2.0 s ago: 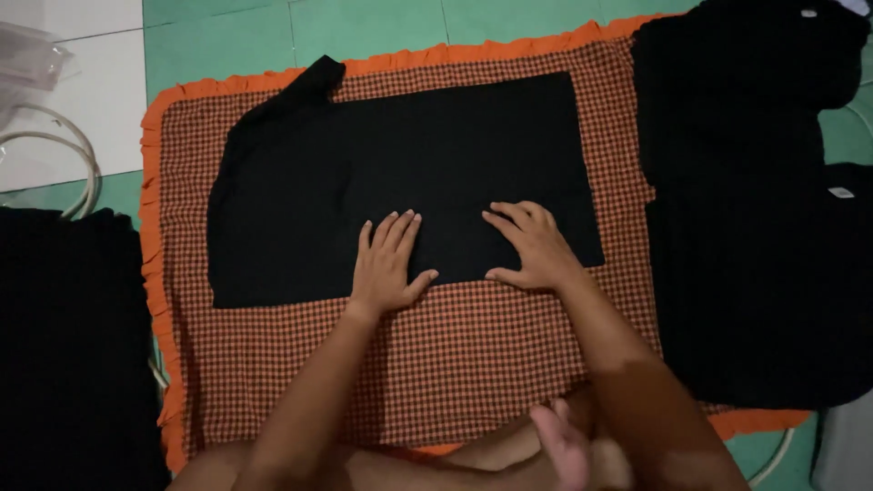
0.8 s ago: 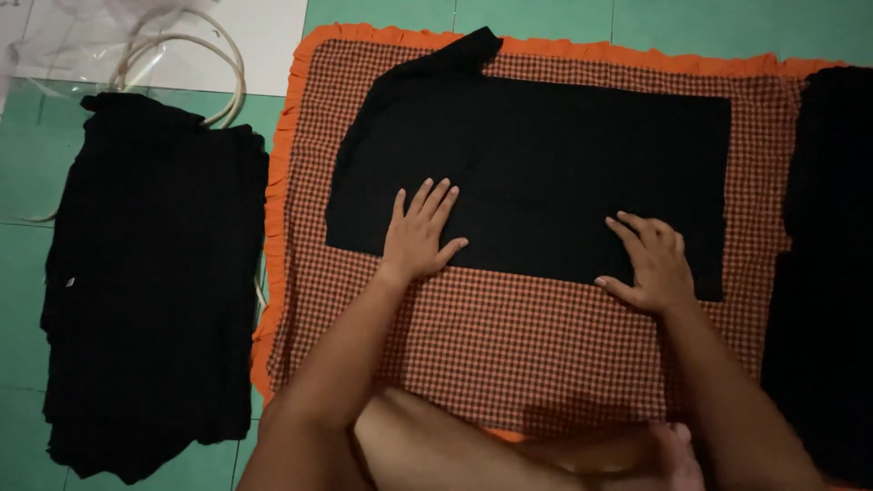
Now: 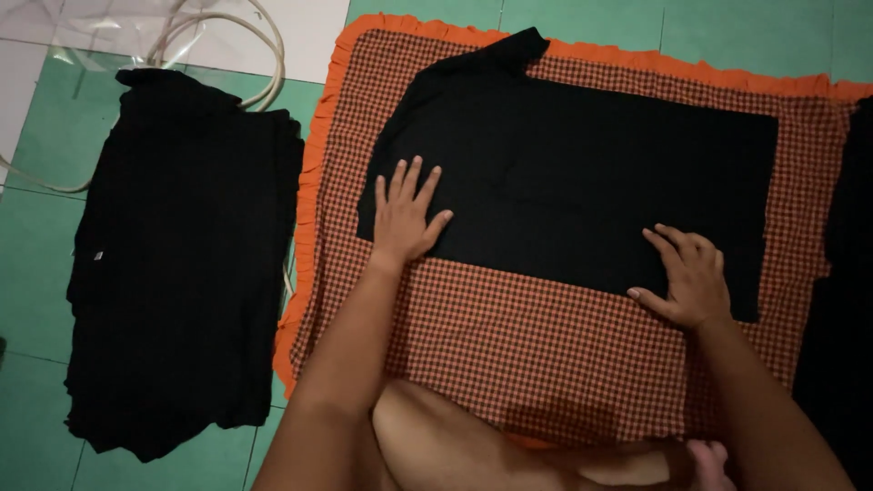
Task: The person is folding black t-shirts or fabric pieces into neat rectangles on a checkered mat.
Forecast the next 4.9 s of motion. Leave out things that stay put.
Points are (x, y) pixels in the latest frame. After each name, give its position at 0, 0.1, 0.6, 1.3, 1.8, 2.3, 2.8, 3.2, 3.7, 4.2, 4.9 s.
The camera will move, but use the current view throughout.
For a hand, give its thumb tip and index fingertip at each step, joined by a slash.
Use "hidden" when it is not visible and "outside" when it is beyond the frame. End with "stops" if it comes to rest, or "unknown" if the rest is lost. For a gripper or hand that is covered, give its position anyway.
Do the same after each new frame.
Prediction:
left hand: (448, 212)/(435, 169) (437, 207)/(425, 168) (380, 207)/(386, 191) (375, 233)/(390, 195) (385, 234)/(405, 193) (386, 235)/(393, 183) (439, 225)/(436, 173) (451, 239)/(425, 174) (458, 223)/(431, 167) (429, 198)/(422, 183) (371, 200)/(385, 169)
right hand: (630, 293)/(651, 233) (630, 293)/(652, 233) (631, 299)/(650, 235) (464, 257)/(471, 207) (462, 259)/(474, 212) (463, 260)/(472, 209) (460, 258)/(469, 207) (460, 259)/(469, 207) (467, 249)/(473, 207) (472, 121)/(475, 89) (463, 91)/(468, 72)

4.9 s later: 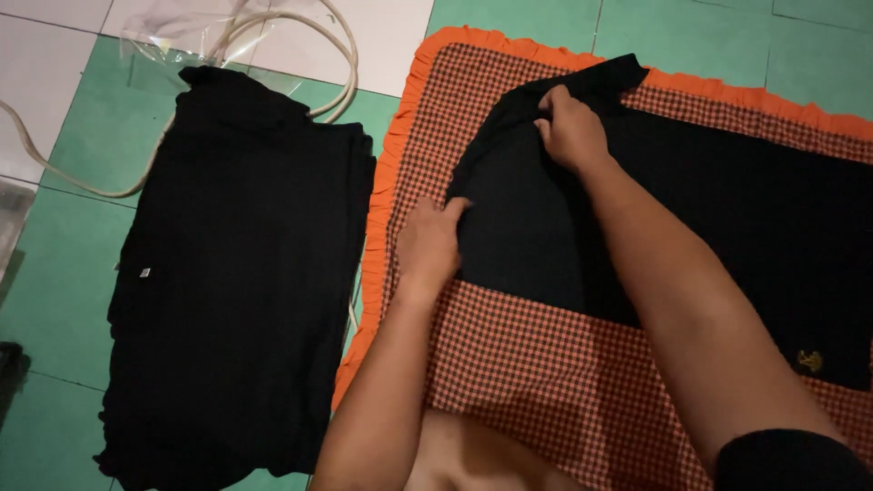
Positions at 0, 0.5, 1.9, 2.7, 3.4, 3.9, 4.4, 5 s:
black t-shirt with yellow logo: (662, 222) (654, 227) (661, 230) (661, 230) (661, 230) (653, 235) (670, 246) (667, 246)
left hand: (447, 237)/(464, 204) (471, 240)/(474, 205) (532, 244)/(520, 197) (548, 224)/(542, 180) (544, 157)/(544, 132) (530, 141)/(531, 131) (502, 190)/(508, 181) (468, 272)/(470, 271)
right hand: (542, 125)/(550, 107) (607, 163)/(629, 151) (609, 179)/(621, 175) (583, 214)/(610, 182) (582, 213)/(615, 182) (584, 212)/(614, 186) (608, 223)/(614, 213) (579, 310)/(579, 300)

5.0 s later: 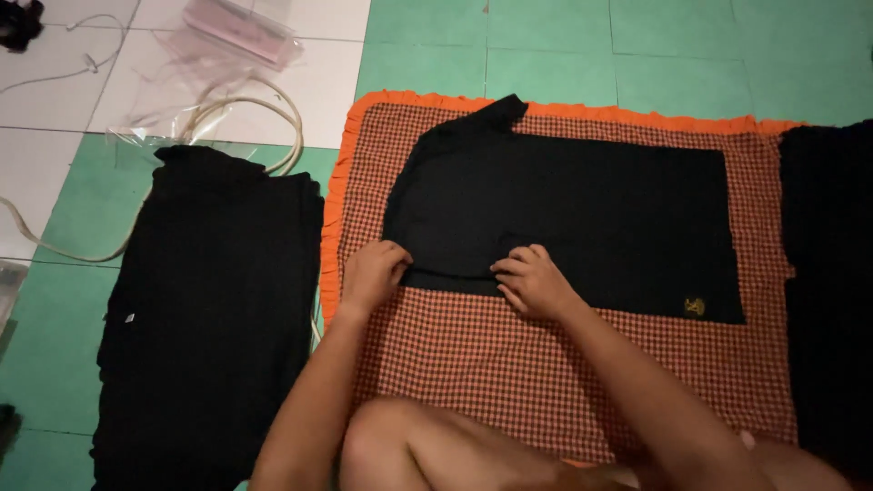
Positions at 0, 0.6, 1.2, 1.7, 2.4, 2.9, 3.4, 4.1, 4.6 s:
left hand: (402, 265)/(404, 264) (401, 272)/(402, 274) (451, 257)/(439, 217) (519, 268)/(521, 240) (557, 279)/(547, 233) (595, 289)/(589, 246) (596, 291)/(587, 248) (488, 232)/(460, 191) (478, 244)/(445, 206)
right hand: (498, 285)/(499, 278) (495, 295)/(499, 292) (465, 279)/(471, 234) (582, 275)/(576, 249) (651, 308)/(671, 257) (647, 297)/(663, 251) (646, 298)/(663, 252) (643, 293)/(665, 248) (642, 290)/(663, 246)

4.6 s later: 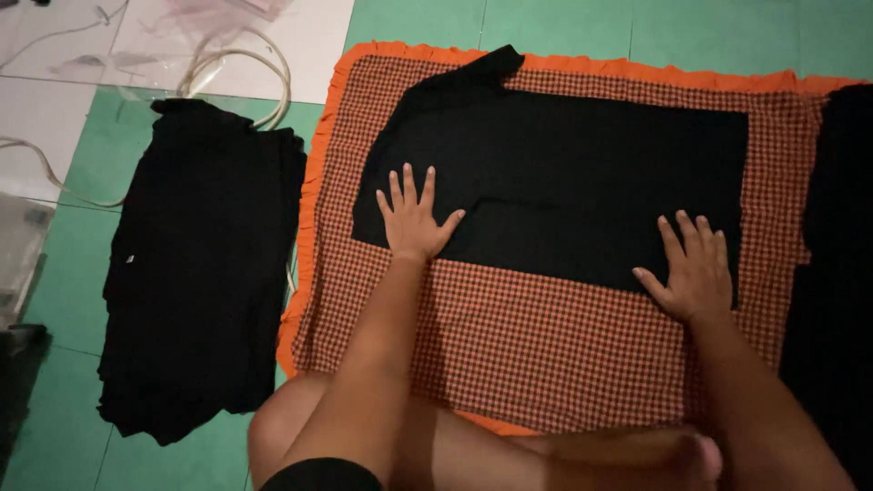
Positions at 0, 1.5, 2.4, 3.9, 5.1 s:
black t-shirt with yellow logo: (552, 188) (545, 182) (553, 187) (554, 211) (554, 204)
left hand: (461, 213)/(428, 170) (477, 150)/(473, 122) (482, 77)/(479, 84) (415, 194)/(405, 165) (405, 182)/(407, 156)
right hand: (638, 271)/(669, 223) (709, 149)/(716, 120) (770, 118)/(757, 112) (569, 195)/(576, 174) (436, 258)/(429, 251)

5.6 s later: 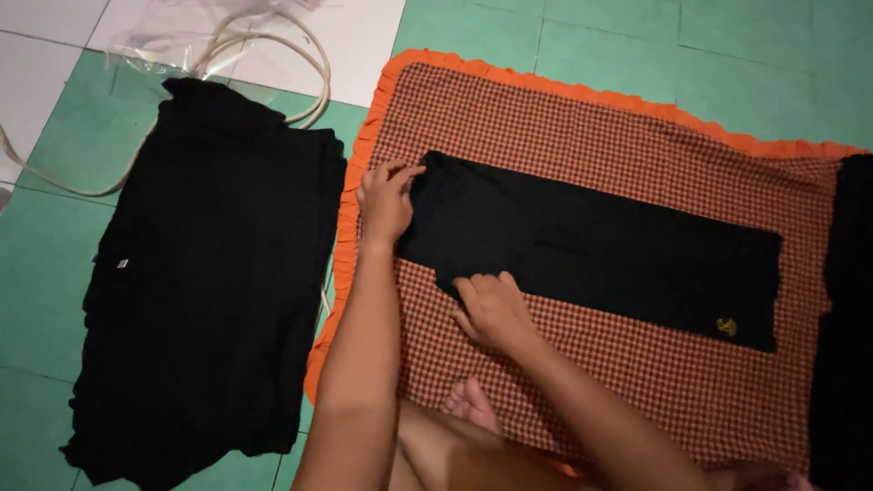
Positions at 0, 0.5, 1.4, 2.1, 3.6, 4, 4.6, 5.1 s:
black t-shirt with yellow logo: (591, 245) (597, 252) (595, 251) (594, 247) (595, 264) stops
left hand: (404, 185)/(422, 172) (428, 181)/(437, 166) (424, 181)/(428, 162) (432, 182)/(425, 156) (446, 288)/(417, 271) (441, 293)/(430, 290) (432, 303)/(420, 302) (435, 308)/(426, 311)
right hand: (456, 315)/(459, 283) (453, 300)/(455, 289) (452, 328)/(448, 312) (470, 301)/(471, 274) (526, 313)/(527, 297) (521, 317)/(526, 311) (532, 318)/(527, 313) (533, 317)/(529, 312)

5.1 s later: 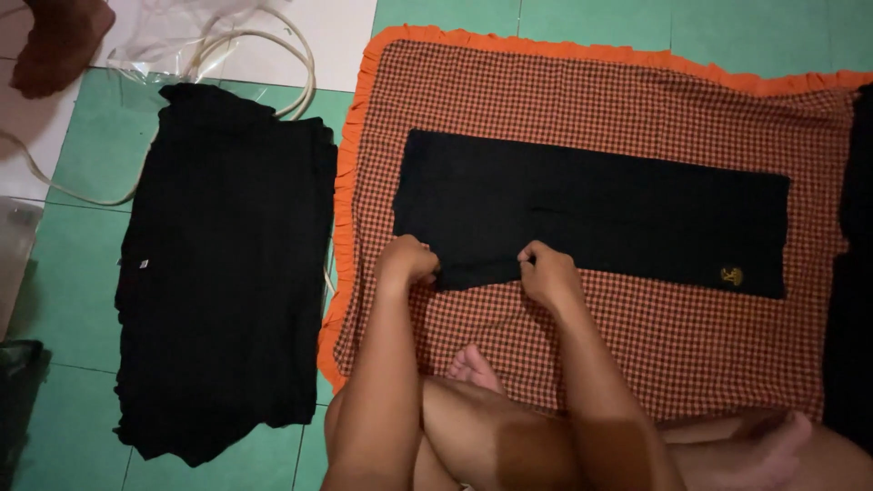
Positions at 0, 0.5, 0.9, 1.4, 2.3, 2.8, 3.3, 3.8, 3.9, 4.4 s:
left hand: (432, 269)/(425, 273) (435, 276)/(416, 273) (501, 249)/(487, 236) (520, 211)/(527, 201) (524, 207)/(528, 205) (525, 205)/(530, 205) (605, 208)/(601, 190) (660, 216)/(647, 168) (658, 218)/(646, 169) (650, 221)/(633, 172)
right hand: (527, 267)/(523, 263) (531, 284)/(528, 275) (768, 266)/(762, 247) (761, 249)/(757, 228) (765, 242)/(764, 236) (773, 241)/(773, 236) (760, 221)/(778, 200) (719, 229)/(753, 178) (717, 228)/(751, 178) (697, 242)/(733, 183)

